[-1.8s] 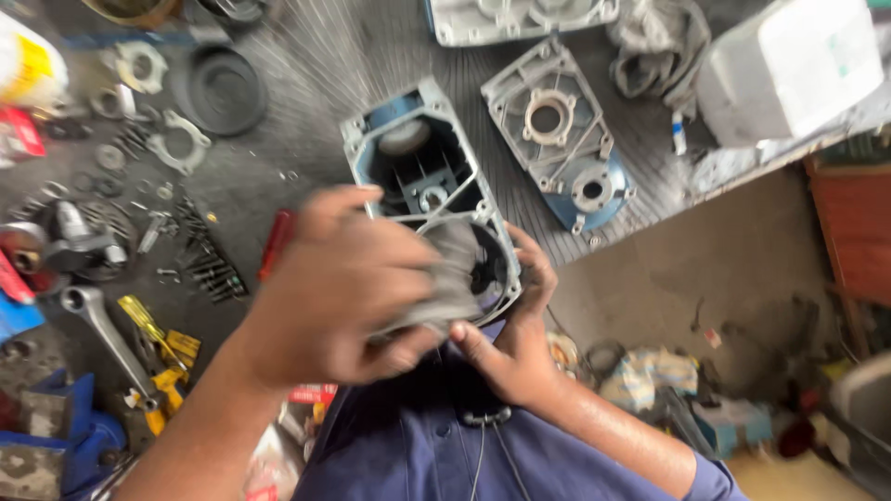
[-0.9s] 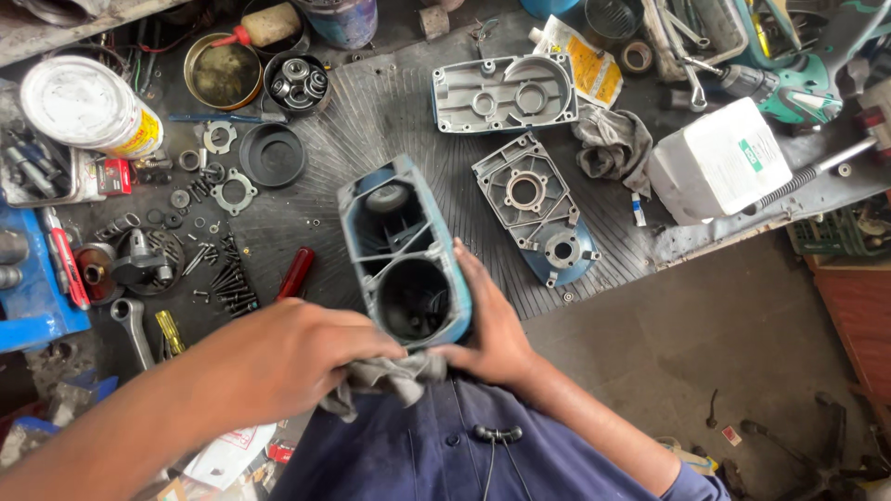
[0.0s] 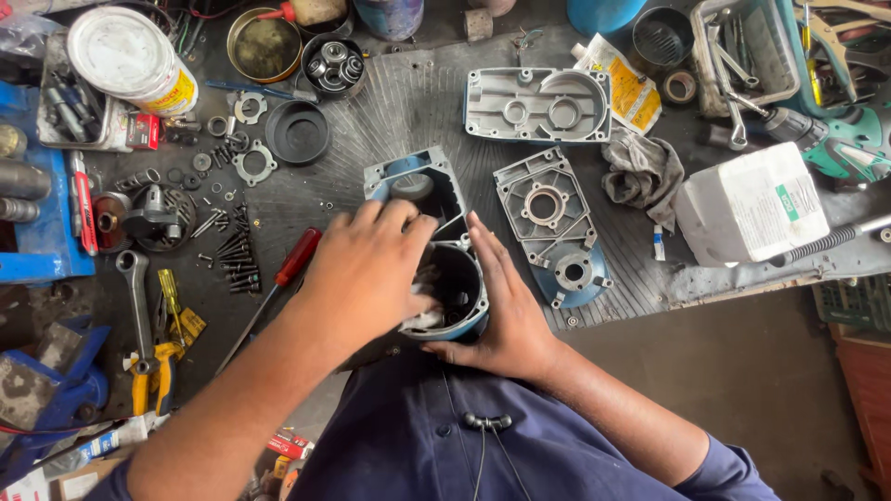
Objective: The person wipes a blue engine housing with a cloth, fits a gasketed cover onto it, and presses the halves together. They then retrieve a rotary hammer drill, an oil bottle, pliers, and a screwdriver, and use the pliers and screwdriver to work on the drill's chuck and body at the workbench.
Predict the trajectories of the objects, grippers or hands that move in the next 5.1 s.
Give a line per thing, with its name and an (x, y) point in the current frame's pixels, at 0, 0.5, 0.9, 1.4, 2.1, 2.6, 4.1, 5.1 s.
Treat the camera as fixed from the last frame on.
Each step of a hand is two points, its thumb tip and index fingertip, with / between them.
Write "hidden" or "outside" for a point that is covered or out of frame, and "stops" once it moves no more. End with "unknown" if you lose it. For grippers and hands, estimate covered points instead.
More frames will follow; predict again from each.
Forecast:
blue engine housing: (429, 244) (437, 251) (434, 253) (428, 230) (431, 238) (424, 235) (425, 241) (406, 249)
grey wiping rag: (422, 299) (464, 209) (417, 182) (466, 250) (474, 265) (459, 243) (305, 297) (323, 281)
left hand: (433, 294)/(428, 218) (422, 220)/(431, 198) (440, 239)/(471, 195) (439, 284)/(457, 254) (448, 242)/(454, 237) (438, 272)/(460, 251) (286, 269)/(278, 247) (438, 348)/(366, 264)
right hand: (430, 352)/(476, 228) (432, 351)/(479, 227) (428, 347)/(477, 228) (433, 353)/(474, 230) (437, 345)/(486, 220) (436, 347)/(476, 228) (463, 348)/(488, 246) (462, 430)/(455, 299)

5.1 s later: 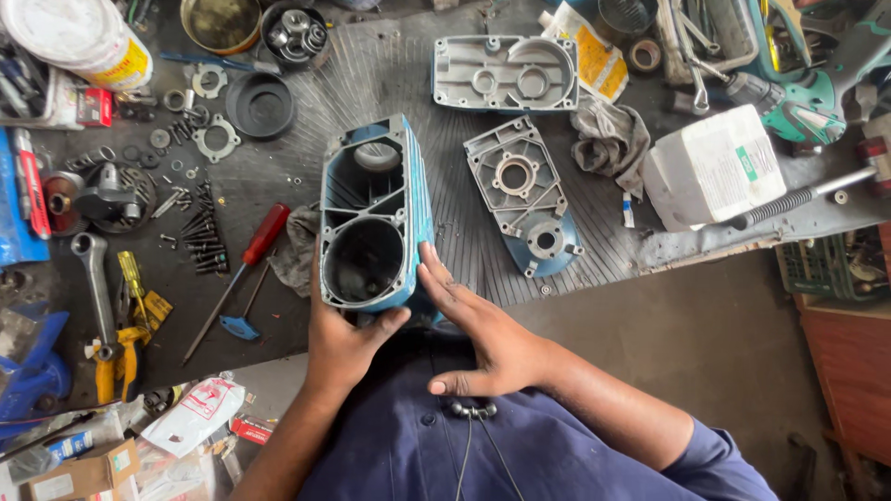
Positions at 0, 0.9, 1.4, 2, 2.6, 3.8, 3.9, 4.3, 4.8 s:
blue engine housing: (373, 216) (362, 79) (357, 87) (355, 76) (435, 291) (346, 285) stops
blue and silver bearing plate: (523, 198) (523, 198) (523, 198) (514, 180) (626, 203) (418, 247) (467, 214) (531, 225) (458, 251)
left hand: (409, 313)/(334, 234) (405, 155)/(299, 82) (393, 159)/(299, 106) (408, 134)/(278, 86) (370, 347)/(370, 239) (374, 334)/(289, 197) (348, 325)/(277, 206) (449, 359)/(430, 306) (358, 260)/(367, 236)
right hand: (435, 392)/(425, 264) (386, 220)/(425, 90) (424, 263)/(411, 197) (487, 233)/(564, 161) (564, 308)/(579, 177) (462, 323)/(444, 164) (496, 305)/(482, 135) (616, 224)/(515, 130) (597, 215)/(523, 163)

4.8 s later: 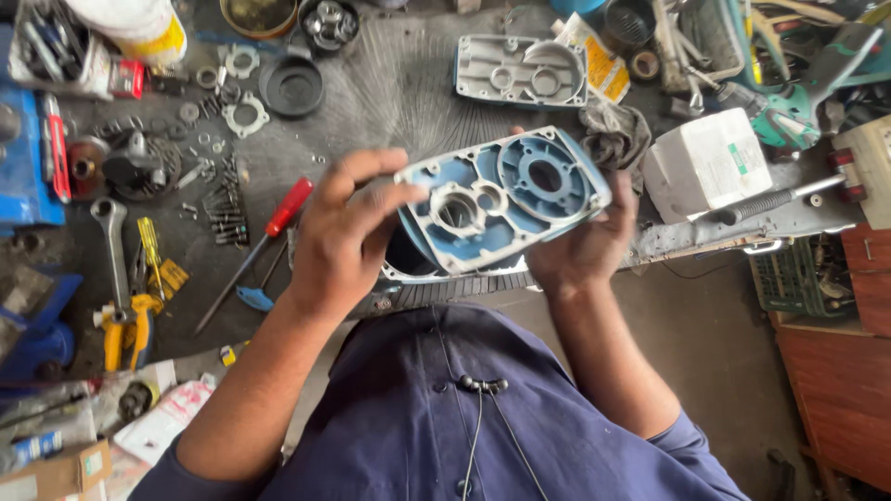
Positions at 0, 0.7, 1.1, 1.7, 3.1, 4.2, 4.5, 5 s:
blue engine housing: (418, 264) (439, 273) (378, 268) (388, 283) (443, 241) (486, 220) stops
blue and silver bearing plate: (501, 199) (443, 226) (434, 240) (430, 239) (452, 226) (494, 210) stops
blue cover with nameplate: (521, 71) (521, 71) (521, 71) (521, 71) (521, 71) (386, 97) (508, 215) (470, 248)
left hand: (401, 212)/(418, 182) (414, 289)/(359, 165) (401, 292)/(367, 177) (376, 285)/(364, 184) (427, 286)/(395, 181) (565, 201)/(455, 17) (500, 266)/(547, 108) (446, 294)/(507, 150)
right hand: (622, 176)/(554, 132) (570, 228)/(594, 189) (463, 310)/(483, 188) (475, 297)/(465, 182) (485, 268)/(467, 171) (529, 201)/(534, 184) (734, 142)/(748, 131) (515, 291)/(504, 176)

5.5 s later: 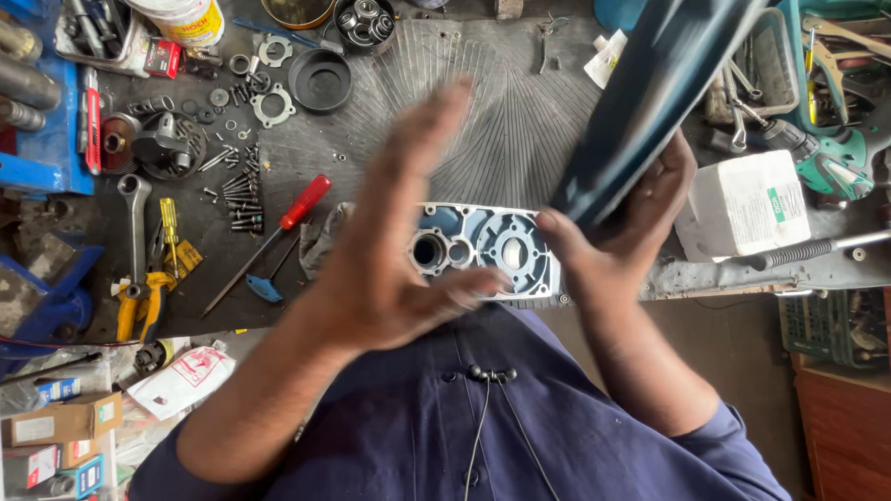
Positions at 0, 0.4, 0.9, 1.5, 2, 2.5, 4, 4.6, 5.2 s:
blue engine housing: (466, 264) (466, 264) hidden hidden (364, 259) (362, 258) (463, 265) (454, 277) (398, 303)
blue and silver bearing plate: (480, 252) (480, 252) hidden hidden hidden hidden hidden hidden (400, 310)
blue cover with nameplate: (654, 97) (488, 107) (479, 261) (476, 263) (482, 256) (480, 259) (475, 266) (430, 273) (425, 241)
left hand: (508, 283)/(440, 103) (500, 219)/(367, 86) (444, 309)/(504, 174) (409, 315)/(462, 179) (412, 314)/(389, 180) (407, 314)/(391, 174) (429, 274)/(408, 189) (400, 274)/(388, 209) (321, 258)/(347, 186)
right hand: (534, 235)/(640, 134) (540, 267)/(548, 217) (536, 314)/(546, 191) (513, 314)/(498, 205) (503, 314)/(488, 200) (502, 315)/(485, 201) (544, 227)/(549, 177) (540, 266)/(523, 220) (546, 240)/(499, 219)

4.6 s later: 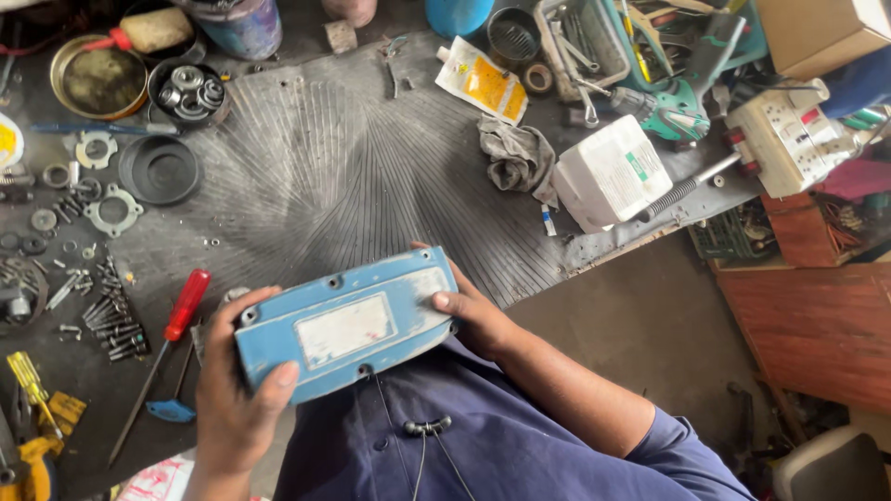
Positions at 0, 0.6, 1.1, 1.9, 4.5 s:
blue engine housing: (348, 348) (297, 397) (311, 408) (775, 159) outside
blue cover with nameplate: (348, 324) (304, 328) (311, 334) (746, 123) hidden
left hand: (291, 365)/(261, 296) (192, 384)/(207, 287) (292, 422)/(218, 325) (695, 194)/(676, 87) (592, 136)/(557, 130)
right hand: (437, 298)/(417, 248) (429, 277)/(387, 260) (395, 307)/(383, 272) (880, 83)/(789, 70) outside

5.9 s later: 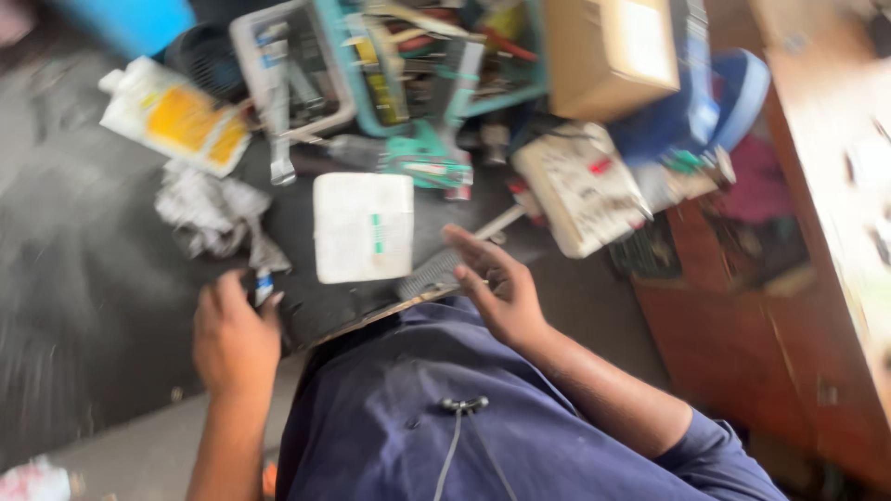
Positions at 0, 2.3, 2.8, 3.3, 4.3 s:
right hand: (456, 271)/(454, 233) outside unknown

